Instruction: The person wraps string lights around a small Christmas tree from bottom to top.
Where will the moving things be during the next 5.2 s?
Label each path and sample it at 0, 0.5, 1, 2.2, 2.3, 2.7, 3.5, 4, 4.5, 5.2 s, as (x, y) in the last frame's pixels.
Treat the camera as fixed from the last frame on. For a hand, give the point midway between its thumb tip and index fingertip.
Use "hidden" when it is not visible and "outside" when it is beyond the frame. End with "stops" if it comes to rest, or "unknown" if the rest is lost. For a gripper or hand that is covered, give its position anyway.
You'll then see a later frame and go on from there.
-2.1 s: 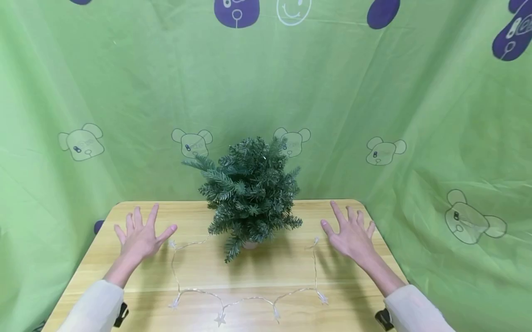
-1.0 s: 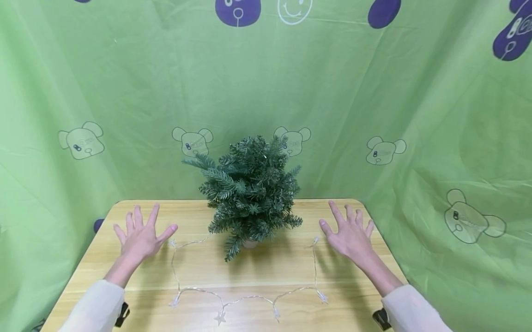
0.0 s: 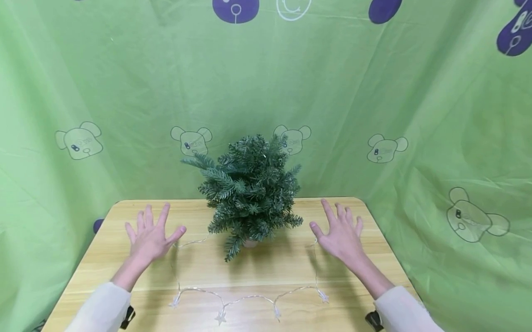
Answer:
white star string lights: (248, 297) (248, 297) (248, 297) (248, 297) (248, 297) (248, 297) (249, 296) (248, 297) (248, 292) (250, 286)
left hand: (191, 213) (205, 221) (218, 238) (216, 275) (213, 277) (209, 283) (207, 285) (206, 285) (206, 279) (206, 274)
right hand: (329, 210) (316, 221) (305, 236) (298, 272) (300, 275) (305, 282) (308, 289) (310, 289) (312, 291) (316, 284)

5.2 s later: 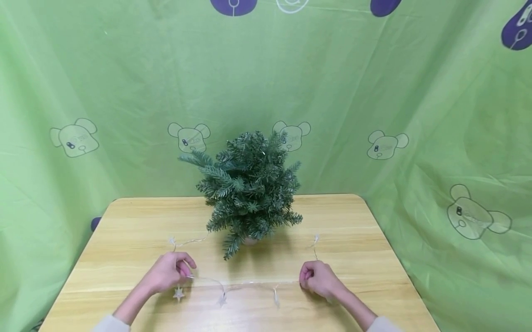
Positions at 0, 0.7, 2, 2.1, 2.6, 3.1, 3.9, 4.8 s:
white star string lights: (249, 284) (252, 271) (270, 249) (270, 245) (276, 225) (283, 214) (300, 219) (307, 236)
left hand: (205, 273) (203, 266) (184, 260) (183, 255) (169, 229) (160, 208) (196, 181) (250, 192)
right hand: (316, 282) (315, 267) (351, 243) (353, 239) (365, 222) (381, 217) (405, 214) (407, 215)

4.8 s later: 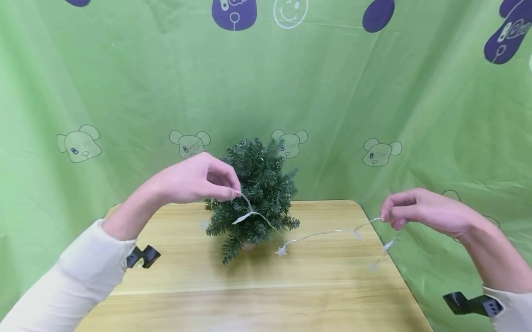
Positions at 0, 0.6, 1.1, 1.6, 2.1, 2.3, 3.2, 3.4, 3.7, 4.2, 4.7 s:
white star string lights: (303, 237) (302, 240) (304, 227) (320, 246) (331, 258) (332, 247) (334, 242) (336, 236) (327, 233) (327, 230) (332, 230)
left hand: (249, 194) (241, 196) (261, 193) (281, 224) (291, 236) (295, 232) (289, 222) (288, 221) (303, 221) (366, 214) (365, 221)
right hand: (399, 218) (394, 214) (400, 212) (404, 211) (401, 212) (402, 211) (396, 211) (396, 209) (397, 205) (394, 200) (394, 199)

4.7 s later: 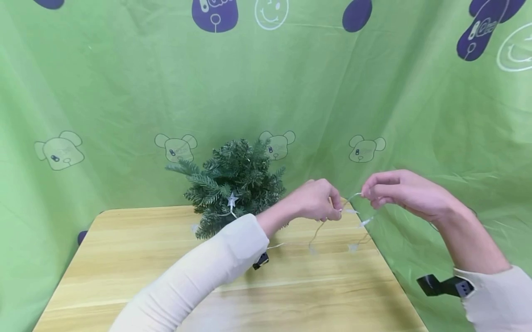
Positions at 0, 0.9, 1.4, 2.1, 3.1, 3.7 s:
white star string lights: (319, 227) (317, 206) (299, 182) (293, 162) (276, 175) (270, 176)
left hand: (351, 216) (352, 166) (336, 144) (323, 117) (281, 121) (254, 119)
right hand: (377, 194) (383, 196) (382, 195) (380, 191) (375, 191) (353, 187)

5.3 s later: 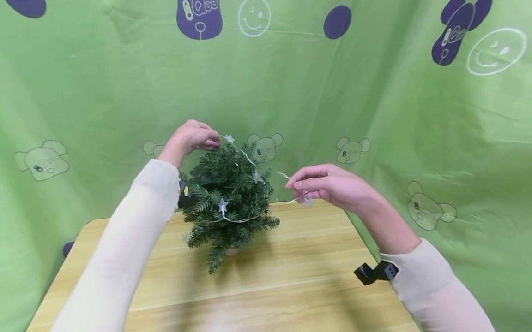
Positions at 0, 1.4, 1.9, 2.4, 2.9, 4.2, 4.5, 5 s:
white star string lights: (255, 180) (256, 186) (256, 185) (254, 179) (240, 181) (229, 185) stops
left hand: (233, 137) (267, 164) (268, 167) (253, 136) (218, 120) (185, 167) (193, 180) (206, 187)
right hand: (305, 186) (305, 184) (306, 179) (298, 179) (268, 174) (264, 173) (274, 175) (286, 170)

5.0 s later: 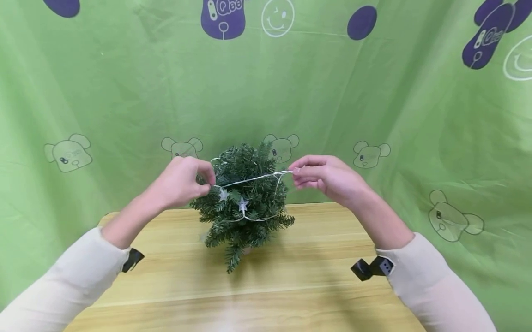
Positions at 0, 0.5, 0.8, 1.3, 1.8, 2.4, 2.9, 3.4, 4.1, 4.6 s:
left hand: (225, 187) (231, 185) (232, 183) (232, 184) (233, 177) (233, 179) stops
right hand: (305, 173) (311, 167) (316, 165) (319, 158) (319, 174) (312, 168) (319, 179) (302, 155) (274, 149) (268, 145)

